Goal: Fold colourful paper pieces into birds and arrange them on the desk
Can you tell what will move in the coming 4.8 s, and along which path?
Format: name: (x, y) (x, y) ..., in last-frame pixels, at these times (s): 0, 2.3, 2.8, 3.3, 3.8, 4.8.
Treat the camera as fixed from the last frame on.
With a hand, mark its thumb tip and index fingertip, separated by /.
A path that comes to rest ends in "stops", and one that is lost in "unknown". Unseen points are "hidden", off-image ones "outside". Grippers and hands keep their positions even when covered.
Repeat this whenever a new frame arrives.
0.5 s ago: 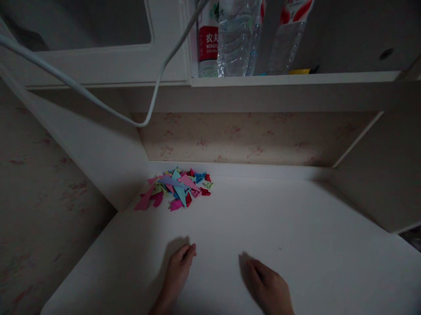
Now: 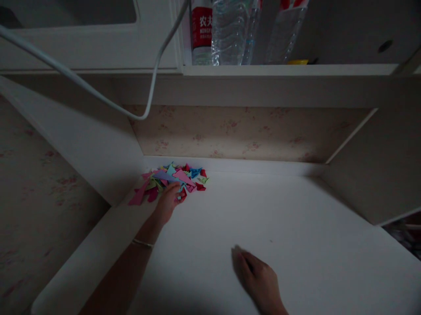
lavender folded paper triangle: (164, 176) (176, 167) (221, 211) (228, 220) stops
left hand: (181, 187)/(180, 185) (183, 177)/(180, 177) (218, 223)/(219, 231) (217, 228)/(219, 239) stops

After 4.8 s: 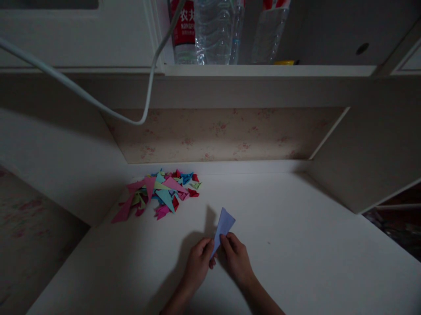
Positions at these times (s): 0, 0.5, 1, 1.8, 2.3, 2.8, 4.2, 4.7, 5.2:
lavender folded paper triangle: (223, 227) (223, 226) (222, 227) (225, 227) (221, 227) (211, 236) (210, 244) (228, 197) (235, 178)
left hand: (214, 240)/(217, 249) (213, 240)/(216, 250) (213, 239)/(216, 251) (216, 242)/(219, 249) (222, 249)/(223, 258) (208, 239)/(210, 245) (206, 239)/(206, 229) (221, 196)/(221, 193) (233, 182)/(231, 178)
right hand: (223, 236)/(219, 243) (223, 236)/(219, 244) (222, 236)/(219, 245) (221, 239)/(217, 247) (224, 237)/(222, 247) (217, 244)/(222, 256) (216, 249)/(220, 260) (243, 236)/(243, 247) (235, 234)/(236, 245)

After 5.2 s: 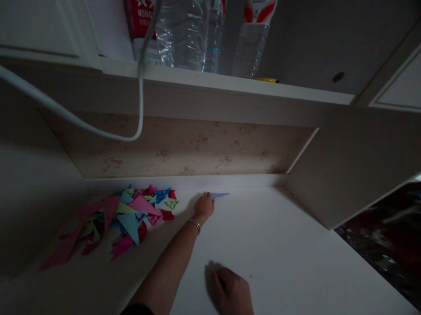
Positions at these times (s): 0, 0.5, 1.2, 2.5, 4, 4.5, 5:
left hand: (213, 200)/(211, 194) (212, 197)/(211, 198) (203, 222)/(206, 215) (149, 303)/(156, 299) (141, 293)/(149, 289) (142, 293)/(150, 288) (140, 295)/(149, 291)
right hand: (213, 272)/(214, 285) (211, 268)/(211, 279) (211, 270)/(210, 280) (212, 288)/(211, 286) (144, 222)/(147, 219) unknown

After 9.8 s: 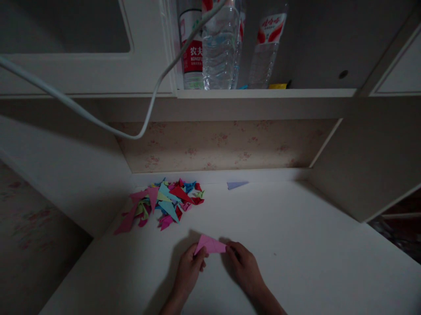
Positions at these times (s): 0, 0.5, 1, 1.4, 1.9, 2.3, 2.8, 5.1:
pink folded paper triangle: (210, 244) (211, 244) (210, 244) (210, 245) (210, 244) (211, 244) (211, 241) (237, 183)
left hand: (205, 246)/(207, 254) (205, 247)/(207, 254) (205, 247)/(207, 255) (205, 246)/(207, 253) (205, 247)/(207, 254) (205, 246)/(207, 253) (205, 246)/(208, 245) (203, 238)/(203, 236)
right hand: (229, 248)/(225, 246) (229, 248)/(224, 244) (229, 248)/(224, 246) (229, 248)/(224, 246) (229, 248)/(224, 247) (230, 248)/(225, 242) (226, 256)/(220, 241) (239, 189)/(240, 190)

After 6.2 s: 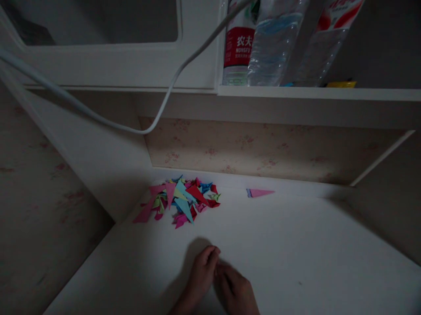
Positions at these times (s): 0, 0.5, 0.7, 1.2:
right hand: (220, 272)/(214, 274) (221, 280)/(214, 283) stops

